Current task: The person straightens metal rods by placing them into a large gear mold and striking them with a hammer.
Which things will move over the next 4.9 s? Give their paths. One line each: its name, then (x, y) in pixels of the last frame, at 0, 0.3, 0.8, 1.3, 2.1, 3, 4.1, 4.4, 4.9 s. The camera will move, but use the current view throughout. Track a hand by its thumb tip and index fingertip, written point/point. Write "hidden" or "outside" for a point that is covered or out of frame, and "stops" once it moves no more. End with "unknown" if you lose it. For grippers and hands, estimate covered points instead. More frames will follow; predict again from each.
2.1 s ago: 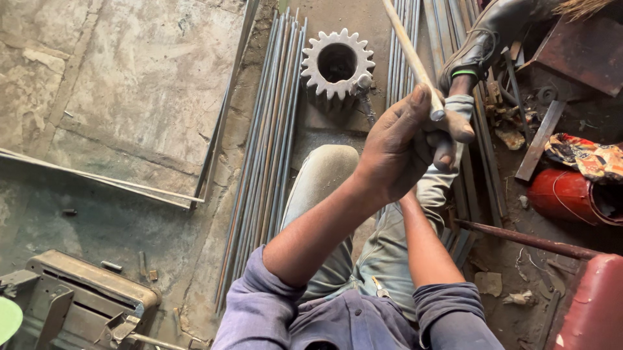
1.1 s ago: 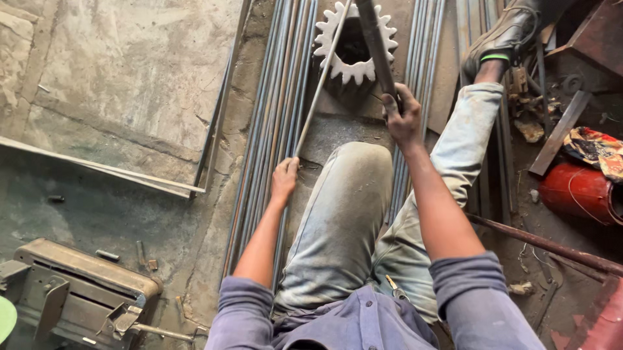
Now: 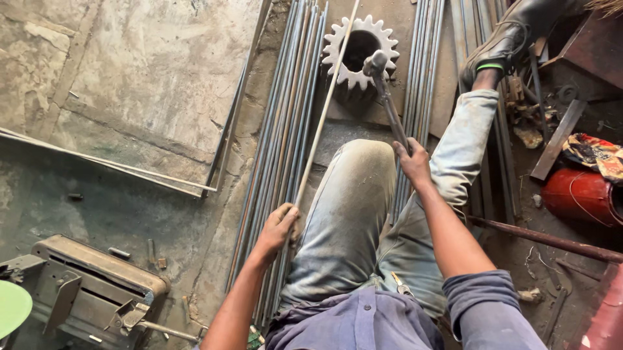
long thin metal rod: (327, 102) (374, 90) (451, 54) (439, 52) (324, 99) (309, 131) (321, 108) (338, 97) (147, 161)
metal hammer: (390, 109) (396, 115) (388, 111) (387, 104) (430, 65) (404, 15) (427, 136) stops
left hand: (297, 209)/(298, 218) (370, 161)/(377, 175) (461, 93)/(482, 113) (436, 94)/(463, 119) (281, 196)/(283, 201) (255, 250)/(255, 253) (303, 172)/(288, 168) (304, 166)/(302, 177) (28, 115)/(91, 131)
right hand: (395, 142)/(400, 145) (401, 149)/(406, 150) (434, 154)/(421, 144) (441, 152)/(427, 151) (427, 121)/(419, 129) (404, 55)/(400, 67) (431, 163)/(434, 149) stops

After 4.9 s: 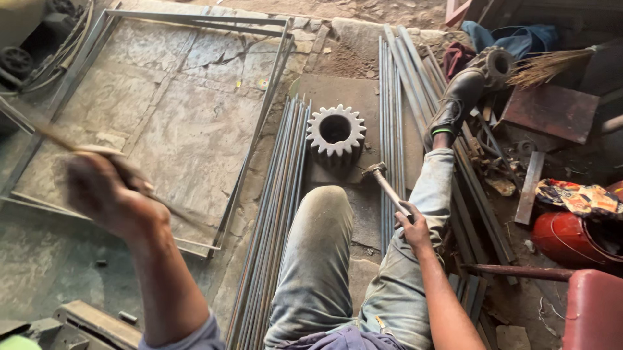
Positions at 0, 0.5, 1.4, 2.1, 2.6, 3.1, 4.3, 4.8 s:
long thin metal rod: (146, 192) (204, 101) (351, 131) (358, 102) (356, 102) (320, 153) (314, 158) (349, 123)
metal hammer: (391, 192) (393, 193) (376, 181) (373, 176) (370, 171) (372, 193) (362, 159) (365, 155)
left hand: (87, 161)/(117, 173) (202, 105)/(206, 98) (358, 191)/(386, 182) (375, 138)/(401, 149) (362, 139)/(388, 156) (293, 227)/(297, 236) (279, 242)/(283, 251) (351, 144)/(369, 151)
right hand: (398, 215)/(400, 202) (403, 218)/(404, 205) (400, 216)/(399, 206) (396, 208)/(396, 194) (391, 199)/(389, 190) (367, 211)/(367, 208) (367, 182)/(375, 173) (379, 183)/(385, 171)

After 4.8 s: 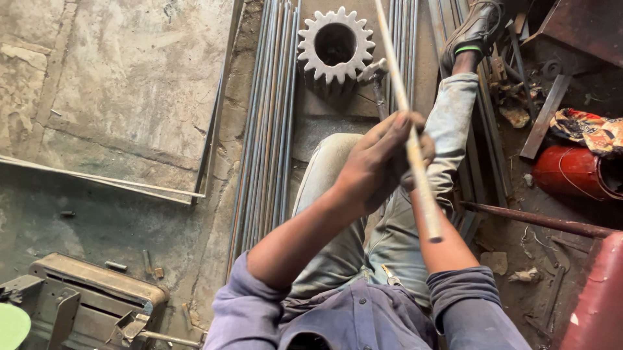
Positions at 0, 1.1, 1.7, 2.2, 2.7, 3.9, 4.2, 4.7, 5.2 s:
long thin metal rod: (397, 83) (325, 89) (321, 110) (321, 117) (392, 92) (306, 101) (312, 116) (313, 113) (317, 95)
metal hammer: (380, 100) (400, 87) (372, 83) (381, 113) (368, 117) (396, 99) (403, 38) (365, 95) (372, 124)
left hand: (399, 118)/(423, 127) (297, 179)/(301, 187) (285, 219)/(288, 226) (305, 161)/(313, 172) (392, 113)/(415, 127) (280, 206)/(282, 216) (278, 238)/(282, 244) (278, 233)/(278, 237) (311, 172)/(316, 170)
right hand: (395, 137)/(403, 121) (403, 133)/(404, 117) (376, 120)/(383, 116) (386, 152)/(391, 148) (395, 147)/(402, 132) (396, 145)/(392, 148) (394, 102)/(390, 94) (368, 137)/(379, 129) (381, 165)/(388, 156)

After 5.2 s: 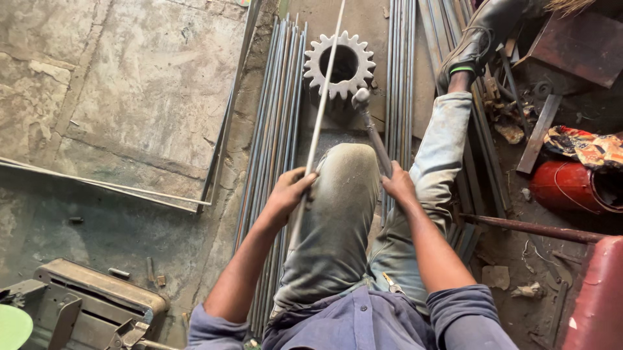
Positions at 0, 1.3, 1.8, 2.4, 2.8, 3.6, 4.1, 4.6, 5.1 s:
long thin metal rod: (322, 105) (389, 69) (314, 105) (306, 159) (308, 146) (407, 105) (440, 84) (425, 80) (319, 103)
metal hammer: (375, 136) (356, 128) (382, 133) (363, 78) (367, 113) (375, 144) (376, 139) (373, 135) (387, 139)
left hand: (315, 177)/(320, 176) (383, 105)/(414, 118) (282, 207)/(281, 210) (250, 288)/(246, 284) (255, 272)/(251, 270) (403, 182)/(426, 156) (445, 129)/(466, 148) (419, 122)/(444, 140) (280, 196)/(281, 205)
right hand: (383, 176)/(389, 167) (380, 171)/(378, 170) (383, 173)/(386, 173) (375, 117)/(379, 116) (372, 147)/(379, 146) (381, 175)/(381, 172) (396, 161)/(405, 153) (385, 168)/(387, 165) (386, 174)/(389, 163)

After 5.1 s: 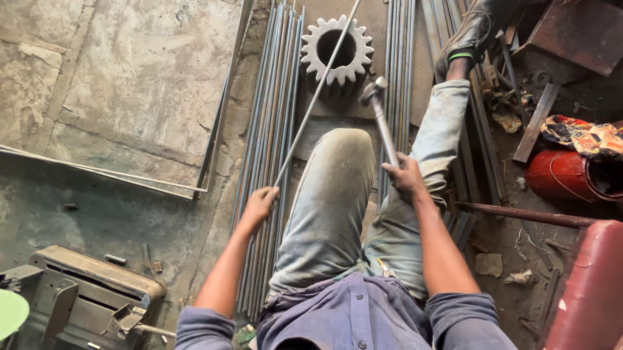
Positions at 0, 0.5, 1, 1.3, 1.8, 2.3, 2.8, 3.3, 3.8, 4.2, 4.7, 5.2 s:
long thin metal rod: (316, 94) (301, 154) (296, 161) (289, 141) hidden hidden hidden hidden hidden hidden hidden hidden
metal hammer: (385, 129) (381, 63) (375, 95) (372, 133) (373, 156) (373, 164) (391, 182) stops
left hand: (277, 189)/(278, 198) (237, 290)/(234, 293) (239, 297)/(239, 299) (263, 277)/(263, 283) (261, 279)/(254, 283) (279, 267)/(248, 247) (288, 266)/(251, 250) (281, 197)/(241, 187) (288, 43)/(238, 4) (294, 136)/(277, 87) (251, 201)/(233, 160) (247, 241)/(218, 202)
right hand: (383, 166)/(387, 156) (390, 118)/(393, 110) (378, 135)/(386, 129) (378, 161)/(377, 158) (375, 179)/(376, 158) (367, 201)/(372, 193) (384, 180)/(386, 173) (603, 61)/(589, 53) (493, 82)/(476, 70) (355, 137)/(354, 117) (319, 139)/(313, 121) (293, 139)/(290, 129)

